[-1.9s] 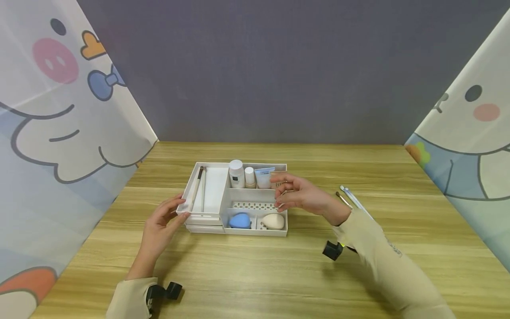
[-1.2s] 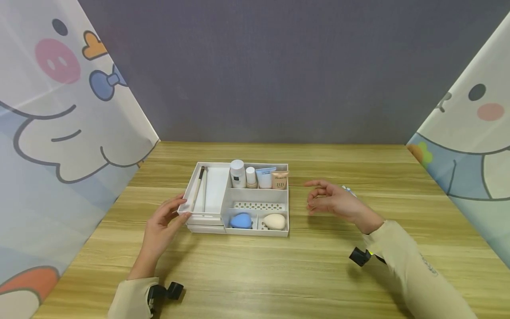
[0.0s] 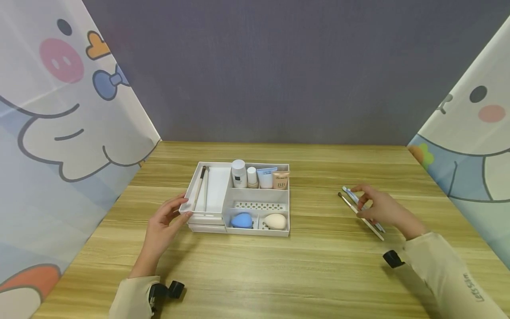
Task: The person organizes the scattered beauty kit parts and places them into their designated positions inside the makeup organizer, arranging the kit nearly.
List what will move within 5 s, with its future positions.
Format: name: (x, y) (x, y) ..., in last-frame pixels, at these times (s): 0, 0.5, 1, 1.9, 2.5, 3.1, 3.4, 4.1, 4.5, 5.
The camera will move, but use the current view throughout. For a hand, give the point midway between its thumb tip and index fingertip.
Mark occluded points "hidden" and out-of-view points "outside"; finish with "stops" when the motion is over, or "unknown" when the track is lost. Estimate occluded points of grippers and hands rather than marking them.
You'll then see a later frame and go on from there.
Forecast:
cream makeup brush with dark bristles: (361, 216) (360, 216) (360, 216) (356, 212) (343, 204) (331, 200) (327, 198) (314, 193) (302, 190) (290, 188)
right hand: (357, 205) (361, 212) (358, 215) (354, 206) (345, 197) (332, 193) (329, 192) (315, 188) (304, 184) (292, 182)

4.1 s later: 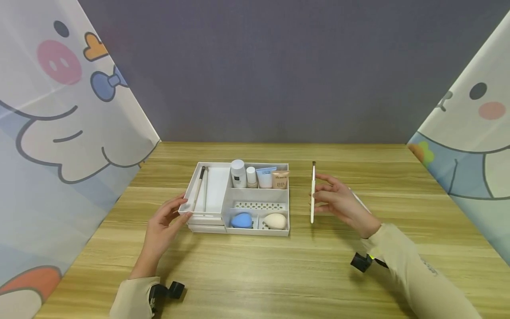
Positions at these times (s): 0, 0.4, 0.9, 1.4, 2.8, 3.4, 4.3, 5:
cream makeup brush with dark bristles: (313, 192) (301, 189) (289, 188) (274, 185) (230, 176) (212, 179) (210, 183) (214, 185)
right hand: (315, 187) (304, 183) (291, 181) (275, 178) (228, 167) (208, 171) (206, 179) (206, 181)

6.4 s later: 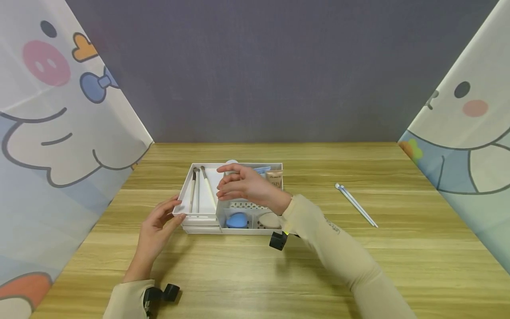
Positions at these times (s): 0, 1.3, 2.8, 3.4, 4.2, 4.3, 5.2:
right hand: (216, 180) (265, 182) (327, 188) (347, 190) (354, 196) (355, 198) (351, 206)

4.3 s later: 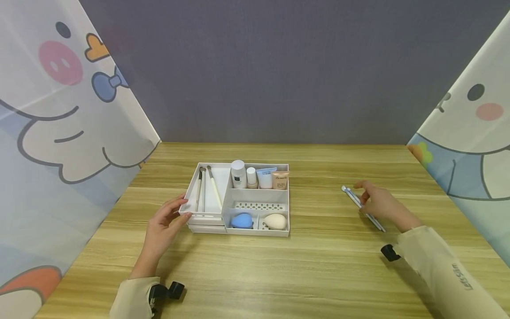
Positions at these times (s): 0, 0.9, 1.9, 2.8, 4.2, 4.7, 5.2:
pale blue makeup brush with white bristles: (363, 209) (358, 211) (357, 211) (341, 196) (316, 191) (306, 187) (295, 184)
right hand: (362, 201) (358, 209) (355, 211) (342, 193) (316, 188) (307, 184) (295, 182)

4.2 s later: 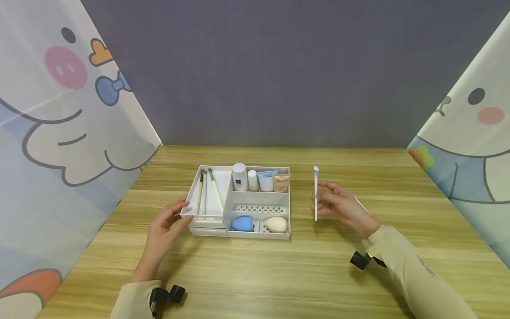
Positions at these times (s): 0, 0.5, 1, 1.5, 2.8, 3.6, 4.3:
pale blue makeup brush with white bristles: (316, 193) (307, 189) (296, 187) (285, 183) (246, 180) (226, 180) (212, 182)
right hand: (317, 191) (308, 186) (296, 185) (285, 182) (243, 178) (223, 178) (207, 179)

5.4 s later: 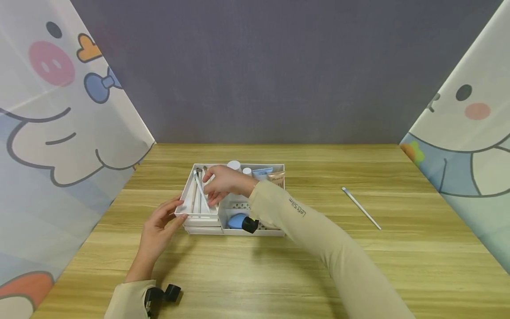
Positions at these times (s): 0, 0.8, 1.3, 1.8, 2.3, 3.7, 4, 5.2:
right hand: (200, 190) (201, 188) (216, 184) (238, 184) (255, 185) (327, 183) (335, 183) (362, 203)

